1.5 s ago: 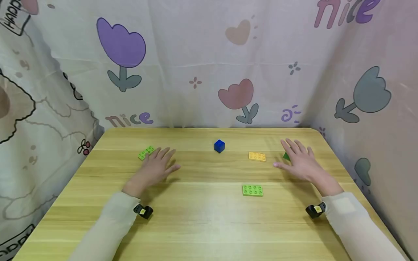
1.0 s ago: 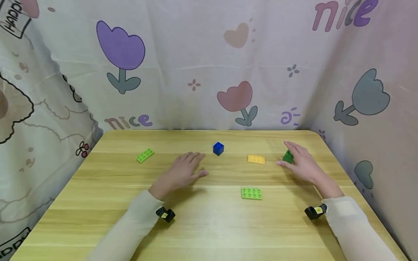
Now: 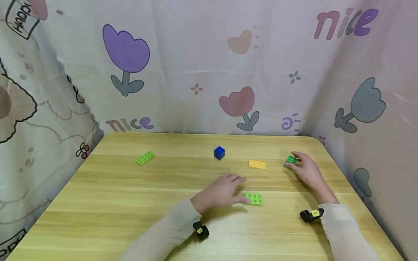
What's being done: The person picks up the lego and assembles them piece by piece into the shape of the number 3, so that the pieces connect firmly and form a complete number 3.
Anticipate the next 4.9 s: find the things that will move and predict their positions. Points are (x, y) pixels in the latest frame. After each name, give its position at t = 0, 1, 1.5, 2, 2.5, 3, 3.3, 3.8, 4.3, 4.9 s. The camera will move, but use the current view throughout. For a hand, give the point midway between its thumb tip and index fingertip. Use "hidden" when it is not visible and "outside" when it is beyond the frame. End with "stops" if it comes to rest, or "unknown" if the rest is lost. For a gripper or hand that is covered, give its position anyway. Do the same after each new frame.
light green flat lego plate: (253, 199) (252, 198) (242, 202) (232, 203) (226, 204) stops
green square lego brick: (291, 162) (290, 163) (290, 163) (288, 163) (286, 161) (279, 162) (274, 165) (260, 173) (249, 181) (239, 193)
left hand: (245, 191) (245, 200) (234, 204) (223, 206) stops
right hand: (288, 158) (287, 160) (288, 160) (287, 160) (283, 159) (275, 160) (268, 164) (254, 172) (243, 182) (232, 194)

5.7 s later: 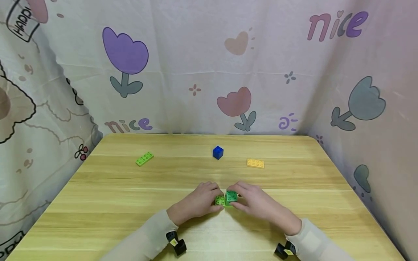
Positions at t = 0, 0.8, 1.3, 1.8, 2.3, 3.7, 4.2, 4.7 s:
right hand: (224, 200) (225, 199) (224, 201) (224, 201) (224, 201) (228, 201) (229, 196) (241, 178)

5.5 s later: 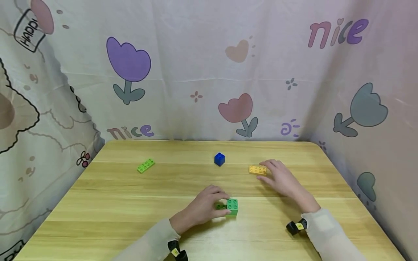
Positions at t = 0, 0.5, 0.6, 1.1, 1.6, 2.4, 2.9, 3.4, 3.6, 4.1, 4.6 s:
yellow flat lego plate: (257, 170) (257, 170) (257, 170) (257, 170) (256, 170) (256, 173) (254, 176) (249, 180) (247, 183) (241, 193) (235, 203)
right hand: (256, 171) (258, 170) (257, 170) (254, 171) (254, 172) (254, 174) (252, 177) (247, 183) (244, 186) (237, 197) (232, 206)

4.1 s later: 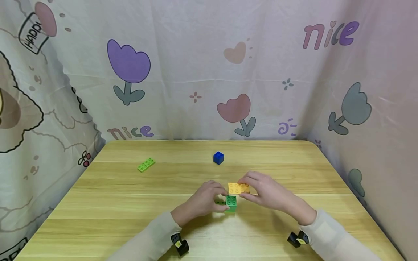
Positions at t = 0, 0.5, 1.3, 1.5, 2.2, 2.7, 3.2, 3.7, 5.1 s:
yellow flat lego plate: (239, 188) (233, 198) (227, 199) stops
right hand: (235, 193) (230, 202) (223, 204) (222, 204) (224, 203) stops

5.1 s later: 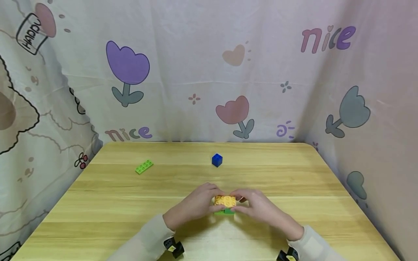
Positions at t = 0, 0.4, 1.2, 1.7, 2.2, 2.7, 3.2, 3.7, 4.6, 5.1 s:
blue square lego brick: (217, 160) (217, 160) (217, 160) (217, 160) (218, 159) (218, 159) (218, 159) (217, 158) (220, 161) (223, 170)
left hand: (223, 205) (222, 202) (214, 176) (215, 165) (215, 159) (216, 159) (216, 159) (215, 157) (218, 162) (221, 171)

